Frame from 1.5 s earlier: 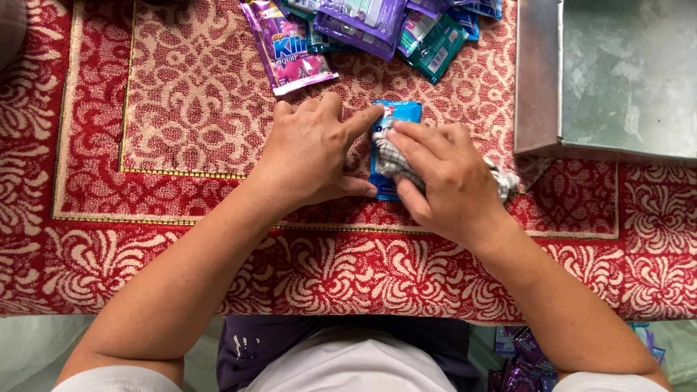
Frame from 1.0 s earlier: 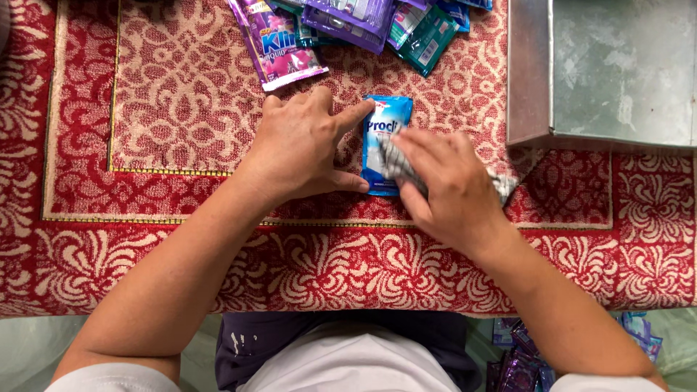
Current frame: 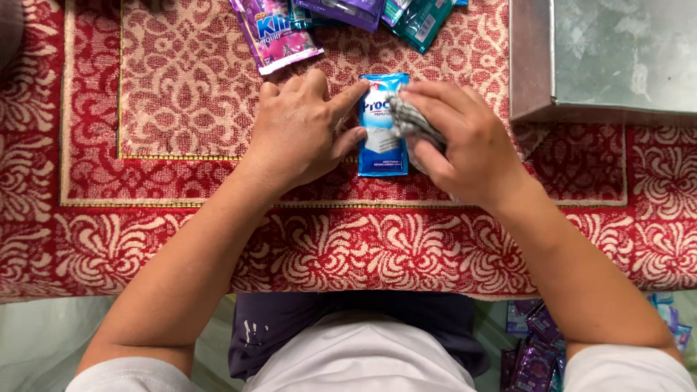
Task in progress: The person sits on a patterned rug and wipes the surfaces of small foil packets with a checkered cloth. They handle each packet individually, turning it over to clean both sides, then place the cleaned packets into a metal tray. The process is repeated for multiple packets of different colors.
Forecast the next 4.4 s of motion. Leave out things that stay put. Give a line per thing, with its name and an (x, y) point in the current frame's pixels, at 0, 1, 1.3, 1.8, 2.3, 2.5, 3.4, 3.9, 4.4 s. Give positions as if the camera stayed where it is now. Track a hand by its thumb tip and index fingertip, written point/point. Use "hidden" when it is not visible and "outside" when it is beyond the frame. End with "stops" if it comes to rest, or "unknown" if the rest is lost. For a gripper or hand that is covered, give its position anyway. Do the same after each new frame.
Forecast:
blue Proclin foil packet: (383, 124) (389, 99) (370, 140) (367, 140) (353, 136) (352, 137) (356, 133) (360, 144) (359, 141)
black and white checkered cloth: (417, 123) (465, 135) (456, 133) (391, 153) (380, 128) (382, 117) (388, 119) (388, 145) (393, 187)
left hand: (363, 133)/(363, 83) (374, 149)/(394, 113) (355, 165)/(349, 137) (359, 220)/(350, 181) (352, 218)/(343, 175) (350, 218)/(345, 173) (336, 212)/(331, 172) (357, 110)/(360, 95) (355, 112)/(357, 94)
right hand: (413, 151)/(398, 111) (464, 108)/(453, 106) (452, 110)/(443, 101) (379, 166)/(366, 134) (367, 138)/(357, 110) (378, 130)/(369, 96) (375, 141)/(361, 101) (367, 164)/(344, 135) (355, 206)/(327, 181)

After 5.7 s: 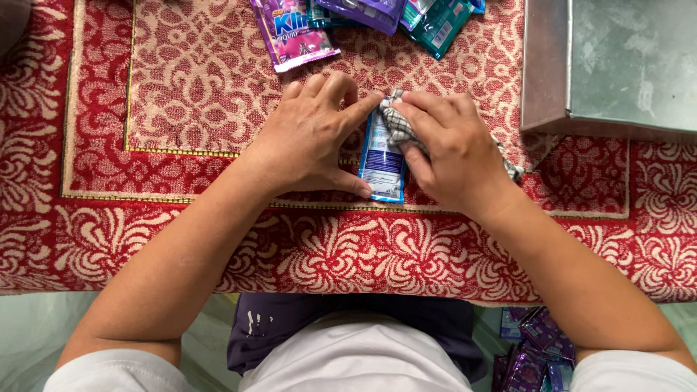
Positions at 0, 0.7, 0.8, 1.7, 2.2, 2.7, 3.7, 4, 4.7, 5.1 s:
black and white checkered cloth: (419, 133) (400, 129) (410, 125) (407, 143) (417, 184) (433, 145) (404, 118) (433, 163) (418, 169) (406, 180)
left hand: (364, 209)/(378, 91) (364, 204)/(367, 86) (363, 205)/(365, 88) (337, 135)/(368, 108) (361, 168)/(365, 102) (353, 202)/(369, 89) (353, 199)/(369, 80) (349, 199)/(370, 97) (359, 135)/(372, 102) (358, 146)/(371, 105)
right hand: (410, 152)/(398, 112) (390, 140)/(384, 103) (397, 136)/(392, 102) (397, 169)/(387, 134) (399, 216)/(373, 183) (424, 168)/(422, 131) (394, 139)/(386, 97) (412, 186)/(397, 146) (388, 196)/(373, 160) (390, 199)/(375, 168)

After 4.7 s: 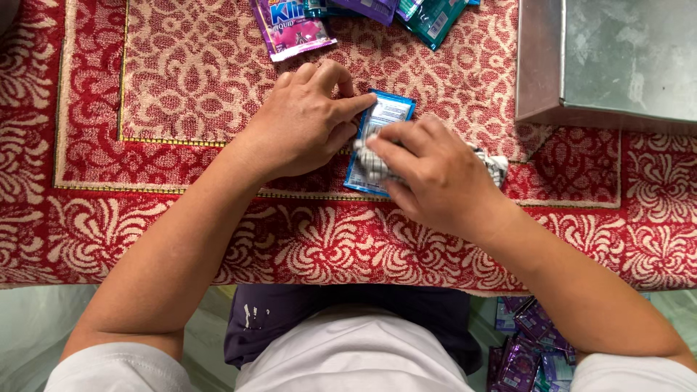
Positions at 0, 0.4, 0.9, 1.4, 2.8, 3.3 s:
blue Proclin foil packet: (380, 143) (377, 145) (381, 143) (387, 85) outside outside
black and white checkered cloth: (414, 166) (402, 176) (410, 171) (457, 168) (411, 190) (411, 190)
left hand: (355, 129)/(367, 98) (354, 140)/(366, 101) (362, 150)/(372, 95) (370, 134)/(385, 104) outside outside
right hand: (384, 186)/(369, 150) (386, 188)/(371, 157) (408, 187)/(406, 147) (460, 127)/(477, 95) outside outside

